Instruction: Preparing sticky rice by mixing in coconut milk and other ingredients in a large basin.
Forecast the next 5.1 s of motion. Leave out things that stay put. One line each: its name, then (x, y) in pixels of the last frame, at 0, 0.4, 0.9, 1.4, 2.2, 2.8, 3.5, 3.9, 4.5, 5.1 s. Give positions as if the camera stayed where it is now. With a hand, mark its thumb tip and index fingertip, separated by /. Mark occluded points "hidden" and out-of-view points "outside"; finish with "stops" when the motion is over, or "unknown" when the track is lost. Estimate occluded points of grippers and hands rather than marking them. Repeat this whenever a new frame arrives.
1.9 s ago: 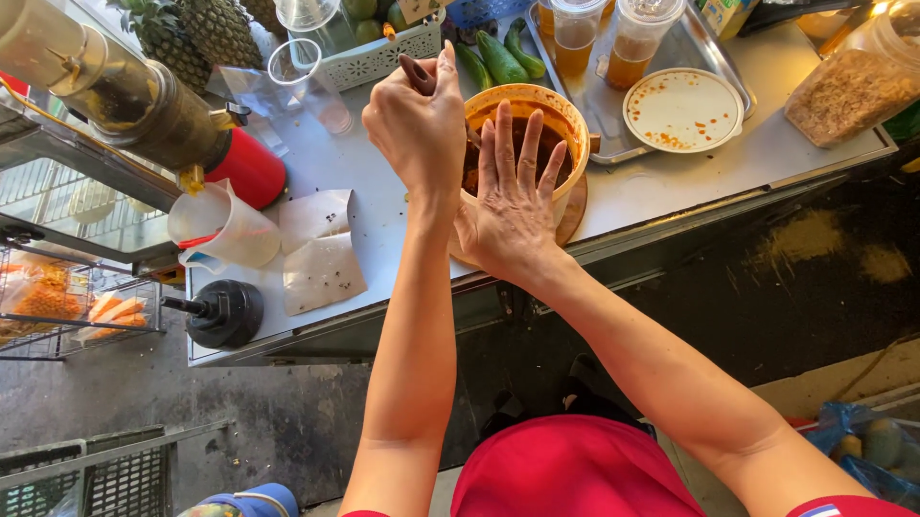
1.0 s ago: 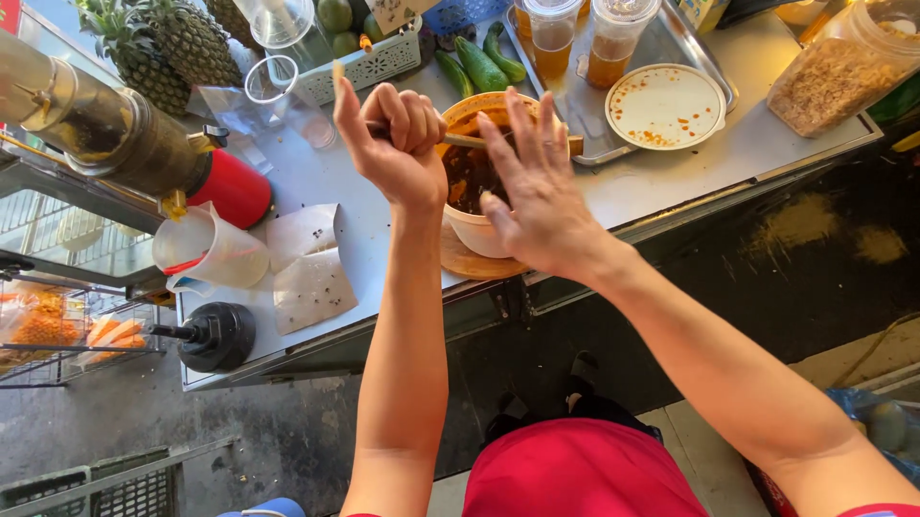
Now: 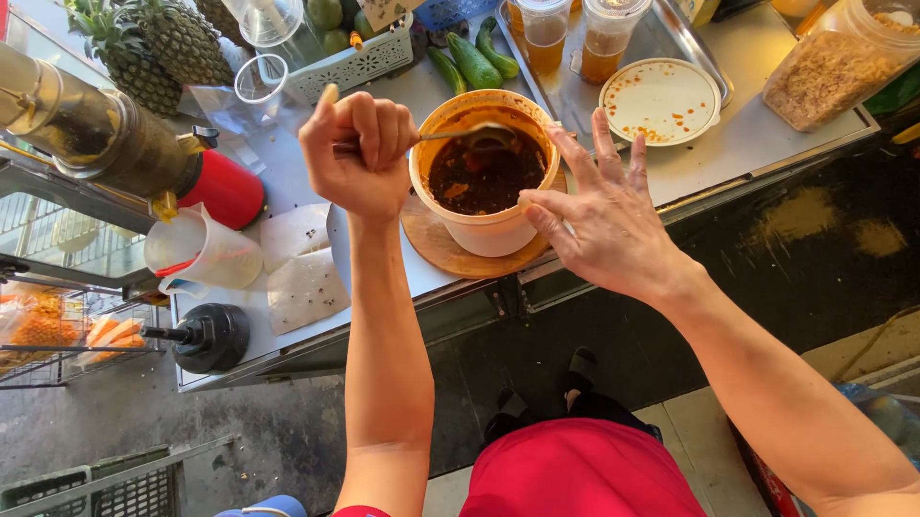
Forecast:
long metal ladle with brown handle: (424, 138) (441, 156) (432, 151) (416, 148) (424, 154) (443, 158) (499, 139) (552, 121) (651, 129) outside
left hand: (312, 102)/(354, 153) (391, 126)/(404, 173) (318, 118)/(357, 159) (299, 114)/(337, 155) (328, 127)/(350, 166) (360, 130)/(375, 171) (467, 55)/(494, 96) (355, 129)/(370, 107) (423, 172)/(425, 148) (445, 155)/(452, 145)
right hand: (529, 217)/(524, 189) (448, 174)/(451, 162) (474, 200)/(436, 172) (483, 180)/(426, 149) (548, 191)/(537, 178) (504, 191)/(475, 143) (500, 150)/(496, 111) (535, 127)/(543, 122) (710, 109)/(688, 122) outside

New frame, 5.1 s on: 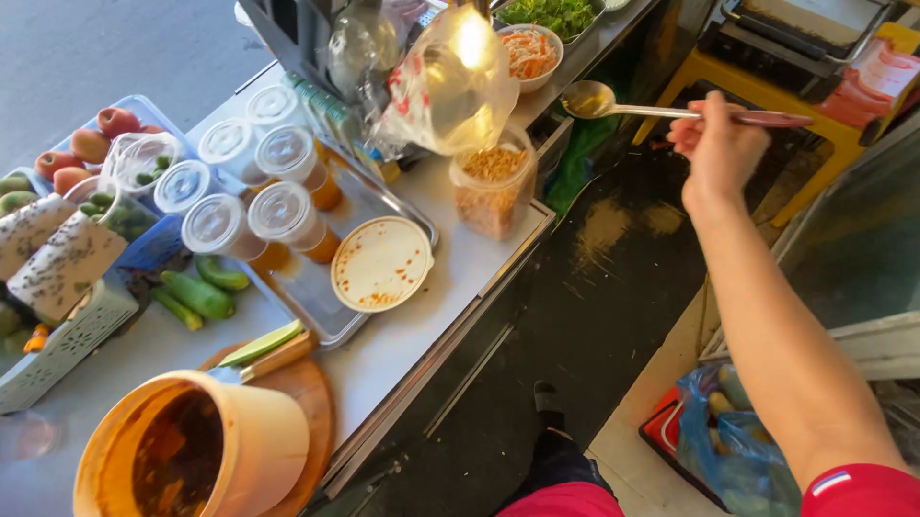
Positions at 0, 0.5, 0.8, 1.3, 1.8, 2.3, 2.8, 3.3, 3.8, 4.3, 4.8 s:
long metal ladle with brown handle: (678, 113) (517, 72) (507, 98) (531, 99) hidden hidden hidden hidden hidden hidden hidden
white plastic tub of chili sauce: (194, 448) (194, 448) (194, 448) (194, 448) (194, 448) (238, 480) (234, 491) (230, 475) (219, 466) (197, 486) outside
round white plastic lid: (381, 264) (381, 264) (381, 264) (381, 264) (385, 272) (96, 509) (169, 457) (173, 460) (162, 463) (137, 490) outside
right hand: (713, 92)/(693, 107) (519, 72)/(518, 68) (508, 92)/(506, 88) (586, 169)/(577, 183) (417, 283)/(422, 284) (166, 514)/outside (97, 421)/(107, 391) (110, 416)/(134, 398) (110, 404)/(150, 376) (139, 425)/(177, 396) outside

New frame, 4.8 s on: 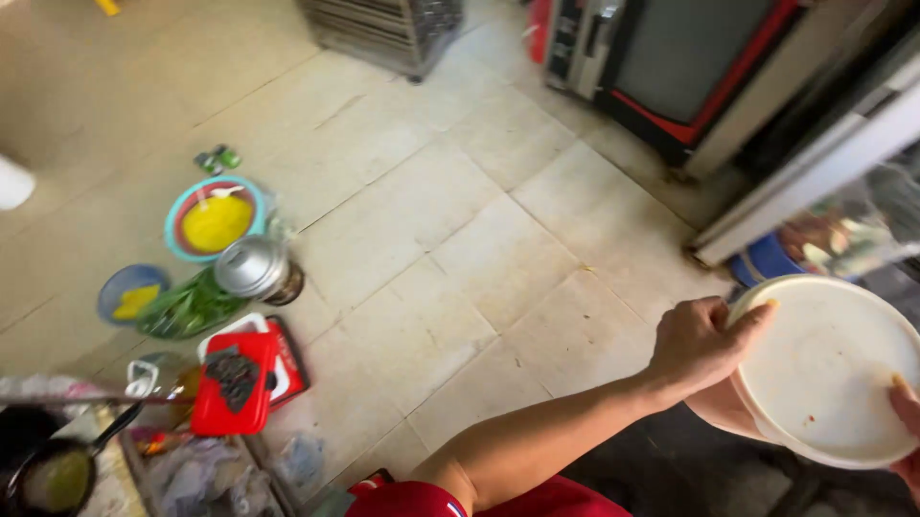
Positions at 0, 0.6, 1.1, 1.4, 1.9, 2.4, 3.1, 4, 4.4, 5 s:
white plastic tub of chili sauce: (798, 388) (339, 34) outside outside outside outside outside outside outside outside
round white plastic lid: (831, 371) (341, 22) outside outside outside outside outside outside outside outside
left hand: (772, 313)/(733, 345) (291, 12)/(300, 51) outside outside outside outside outside outside outside outside
right hand: (859, 356)/(838, 372) (370, 11)/(378, 31) outside outside outside outside outside outside outside outside

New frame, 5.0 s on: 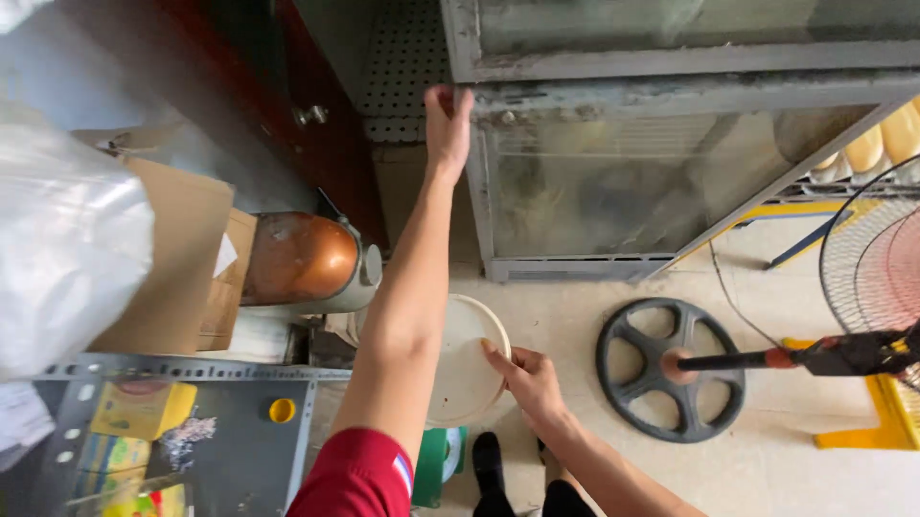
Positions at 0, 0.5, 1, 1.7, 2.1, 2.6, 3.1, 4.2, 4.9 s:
white plastic tub of chili sauce: (457, 368) (411, 358) (641, 225) (734, 130) (721, 117) (730, 107) hidden hidden hidden
round white plastic lid: (457, 359) (424, 339) (644, 208) (743, 119) hidden hidden hidden hidden hidden
lower glass fridge door: (647, 180) (769, 220) (787, 335) (791, 343) (777, 325) (746, 336) (646, 229) hidden hidden
left hand: (468, 92)/(453, 93) (653, 422)/(682, 411) outside outside (894, 462)/(893, 459) (905, 434)/(888, 404) (688, 271)/(702, 233) outside outside
right hand: (491, 348)/(483, 361) (477, 355)/(471, 360) (679, 236)/(666, 253) (780, 124)/(770, 155) (763, 106)/(753, 112) (541, 237)/(535, 212) (904, 496)/(863, 429) outside unknown

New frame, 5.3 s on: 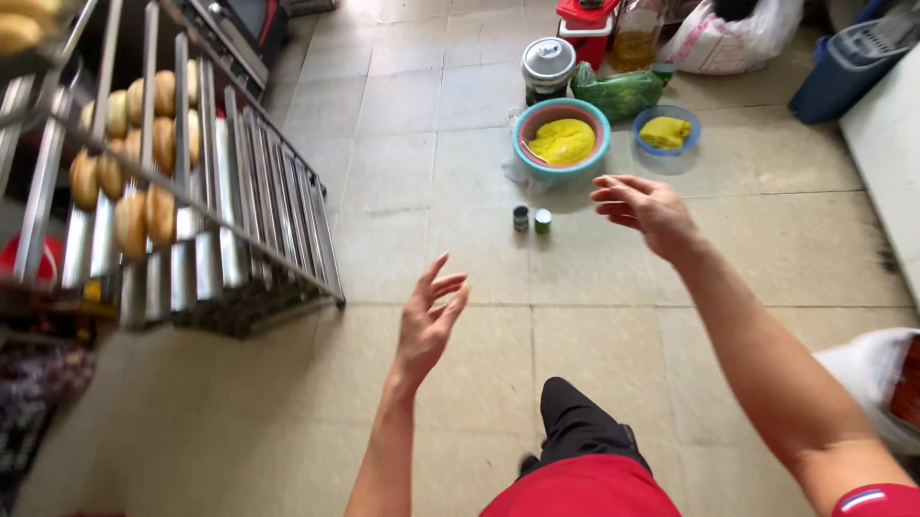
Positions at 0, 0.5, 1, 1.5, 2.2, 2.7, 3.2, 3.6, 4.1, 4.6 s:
open green coconut milk can: (520, 218) (520, 218) (520, 218) (520, 218) (524, 184) (539, 128) (545, 97) (554, 109) (571, 119) (578, 117)
small clear plastic cup: hidden (515, 114) (515, 114) (515, 114) (523, 116) (515, 107) (516, 92) (521, 89) (515, 101) (515, 101)
left hand: (460, 294)/(442, 256) (396, 61)/(368, 29) (462, 17)/outside (487, 111)/(489, 105) (520, 127)/(521, 104) (510, 117)/(520, 97) (511, 101)/(522, 84) (520, 100)/(527, 81) (503, 124)/(501, 111) (550, 154)/(562, 157)
right hand: (614, 183)/(599, 183) (546, 9)/(542, 13) (555, 75)/(554, 78) (503, 209)/(509, 219) (519, 182)/(534, 181) (526, 134)/(545, 120) (535, 105)/(550, 88) (544, 117)/(561, 100) (562, 127)/(576, 110) (570, 126)/(584, 108)

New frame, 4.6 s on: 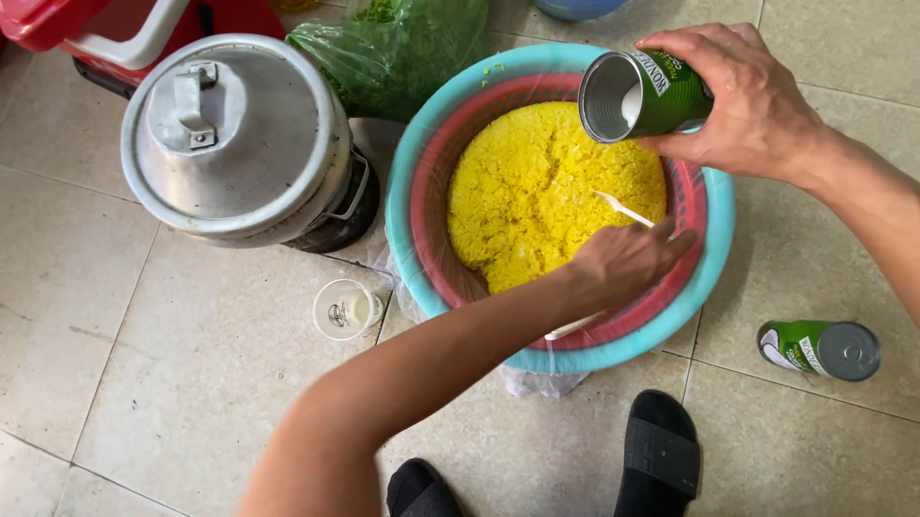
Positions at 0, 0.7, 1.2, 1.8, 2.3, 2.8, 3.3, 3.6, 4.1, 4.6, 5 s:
open green coconut milk can: (645, 95) (623, 122) (569, 167) (600, 80) (667, 183) (528, 123) (614, 140) (613, 103) (646, 104) (671, 103) (690, 102)
small white plastic spoon: (627, 211) (331, 254) (369, 207) (389, 203) (405, 205) (387, 210) (411, 202) (408, 203) (394, 198) (388, 220) (353, 225)
left hand: (662, 260)/(698, 224) (290, 248)/(292, 234) (333, 194)/(332, 188) (359, 199)/(361, 191) (373, 196)/(375, 191) (355, 203)/(358, 195) (378, 193)/(381, 185) (377, 196)/(381, 189) (358, 191)/(362, 182) (332, 200)/(344, 196) (292, 205)/(304, 206)
right hand: (646, 146)/(648, 46) (617, 166)/(628, 92) (603, 195)/(559, 137) (622, 112)/(616, 61) (698, 209)/(653, 150) (563, 151)/(514, 92) (637, 155)/(585, 125) (630, 90)/(604, 79) (685, 77)/(627, 76) unknown

